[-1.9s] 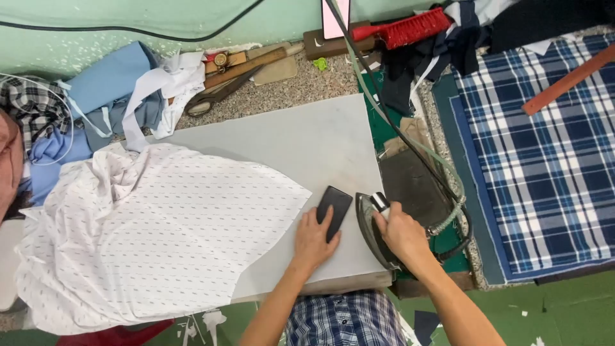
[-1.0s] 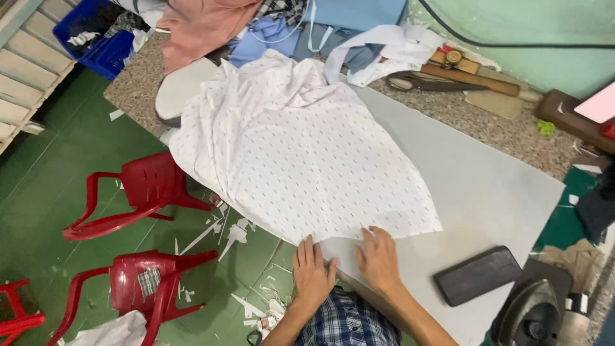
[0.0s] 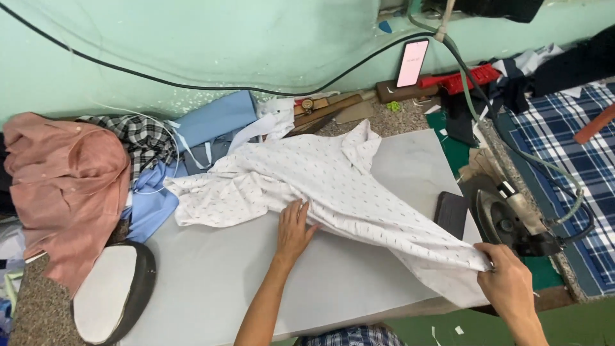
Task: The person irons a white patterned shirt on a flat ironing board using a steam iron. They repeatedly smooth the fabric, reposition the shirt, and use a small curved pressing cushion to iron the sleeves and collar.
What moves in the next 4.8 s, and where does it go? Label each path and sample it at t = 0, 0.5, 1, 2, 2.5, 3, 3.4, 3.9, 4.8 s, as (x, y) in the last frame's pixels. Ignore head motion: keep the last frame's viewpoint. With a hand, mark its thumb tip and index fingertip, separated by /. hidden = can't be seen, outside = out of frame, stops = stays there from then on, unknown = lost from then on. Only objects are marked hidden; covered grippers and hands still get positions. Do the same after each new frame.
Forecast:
white patterned shirt: (322, 187) (326, 195) (333, 239) (287, 187) (296, 201) (296, 201) (312, 196) (307, 196) (284, 198)
black rectangular pressing block: (450, 215) (450, 215) (450, 215) (450, 215) (450, 215) (450, 215) (450, 215) (470, 201) (444, 236)
left hand: (320, 223)/(307, 202) (301, 213)/(304, 213) unknown
right hand: (489, 272)/(478, 246) (489, 266)/(480, 244) (553, 244)/(535, 225) (493, 211)/(479, 205) (347, 271)/(340, 254) (356, 246)/(362, 228) (442, 234)/(465, 232) (454, 216)/(454, 209) (525, 244)/(534, 224)

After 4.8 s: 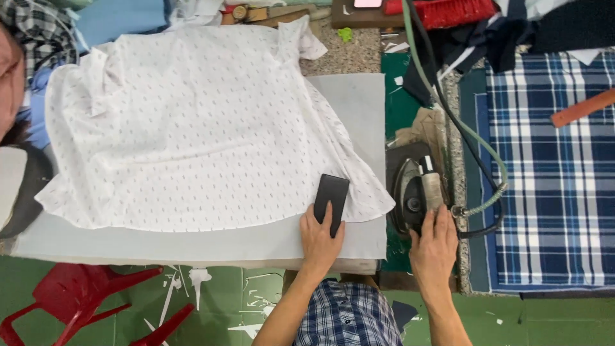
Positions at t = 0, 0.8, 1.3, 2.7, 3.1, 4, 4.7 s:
steam iron: (418, 196) (325, 189) (193, 229) (141, 235) (125, 230) (198, 227) (204, 227)
black rectangular pressing block: (331, 204) (314, 209) (314, 209) (314, 209) (314, 206) (314, 198) (204, 318)
left hand: (341, 221)/(329, 201) (249, 216)/(236, 197) (155, 224)/(148, 208) (117, 229)/(103, 216) (110, 230)/(94, 218) (327, 232)/(315, 217) (209, 338)/(208, 305)
right hand: (416, 229)/(432, 210) (314, 198)/(334, 181) (180, 239)/(196, 227) (125, 240)/(145, 227) (112, 232)/(127, 219) (178, 233)/(192, 219) (243, 226)/(205, 221)

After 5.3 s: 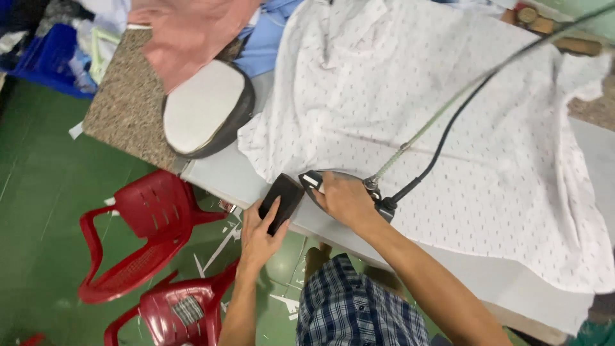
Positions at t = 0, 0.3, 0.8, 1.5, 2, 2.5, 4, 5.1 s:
white patterned shirt: (432, 125) (432, 125) (432, 125) (432, 125) (432, 125) (432, 125) (483, 142) (474, 164)
steam iron: (341, 195) (393, 207) (529, 211) (507, 264) (579, 334) outside outside hidden
black rectangular pressing block: (280, 204) (329, 201) (438, 224) (404, 222) (497, 266) (518, 279) (325, 195) (262, 154)
left hand: (287, 220)/(280, 196) (322, 220)/(330, 198) (419, 238)/(441, 224) (390, 238)/(410, 219) (472, 276)/(499, 262) (500, 292)/(525, 277) (336, 213)/(326, 192) (387, 291)/(373, 255)
right hand: (315, 195)/(331, 191) (362, 197)/(380, 199) (520, 185)/(526, 199) (468, 261)/(480, 260) (554, 307)/(558, 317) outside (608, 253)/outside (481, 217)/(516, 197)

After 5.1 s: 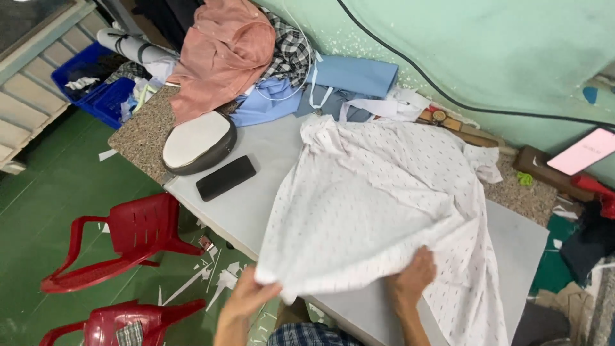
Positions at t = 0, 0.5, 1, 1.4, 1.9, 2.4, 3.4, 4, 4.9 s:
white patterned shirt: (384, 211) (390, 224) (324, 63) (349, 141) (360, 186) (360, 177) (354, 177) stops
steam iron: hidden hidden hidden hidden hidden hidden hidden outside (419, 278)
left hand: (279, 290)/(280, 263) (232, 202)/(230, 199) (151, 168)/(140, 159) (228, 255)/(225, 247) (272, 317)/(268, 321) (337, 236)/(337, 232) (361, 256)/(356, 232) outside (336, 237)/(339, 214)
right hand: (394, 263)/(422, 248) (445, 170)/(449, 172) unknown

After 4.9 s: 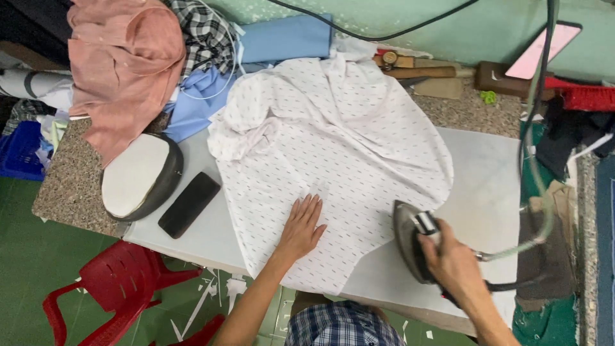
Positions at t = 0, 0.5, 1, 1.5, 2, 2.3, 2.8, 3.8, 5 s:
steam iron: (423, 244) (298, 186) (283, 164) (295, 171) (286, 170) (283, 165) (284, 163) (402, 213) (443, 260)
black rectangular pressing block: (189, 205) (189, 205) (189, 206) (309, 243) (320, 220) (318, 220) (319, 219) (286, 170) (296, 174)
left hand: (326, 226)/(321, 201) (276, 168)/(274, 150) (207, 192)/(188, 179) (319, 248)/(301, 228) (331, 225)/(311, 210) (329, 219)/(308, 206) (329, 217)/(309, 205) (299, 165)/(273, 155) (299, 191)/(306, 171)
right hand: (424, 239)/(436, 223) (287, 177)/(306, 172) (273, 154)/(292, 151) (274, 155)/(291, 154) (269, 163)/(287, 155) (265, 158)/(281, 149) (264, 158)/(280, 148) (395, 202)/(415, 198) (436, 252)/(455, 246)

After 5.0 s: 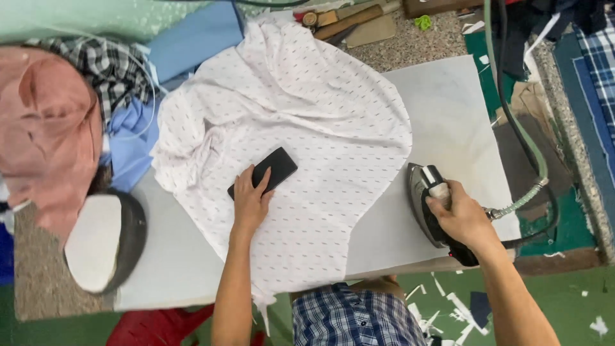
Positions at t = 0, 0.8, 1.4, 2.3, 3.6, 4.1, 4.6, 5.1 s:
steam iron: (434, 207) (300, 200) (334, 209) (347, 216) (454, 203) (400, 215) (316, 221) (365, 239)
black rectangular pressing block: (264, 175) (258, 176) (274, 177) (287, 186) (364, 177) (270, 197) (249, 183) (288, 200)
left hand: (272, 191)/(271, 168) (246, 190)/(268, 166) (259, 190)/(285, 168) (269, 199)/(297, 177) (352, 194)/(372, 166) (270, 217)/(275, 183) (241, 199)/(259, 167) (277, 216)/(299, 186)
right hand: (424, 201)/(443, 187) (294, 178)/(307, 191) (340, 191)/(348, 211) (351, 196)/(359, 212) (461, 232)/(468, 213) (381, 210)/(400, 196) (298, 219)/(315, 218) (347, 245)/(363, 238)

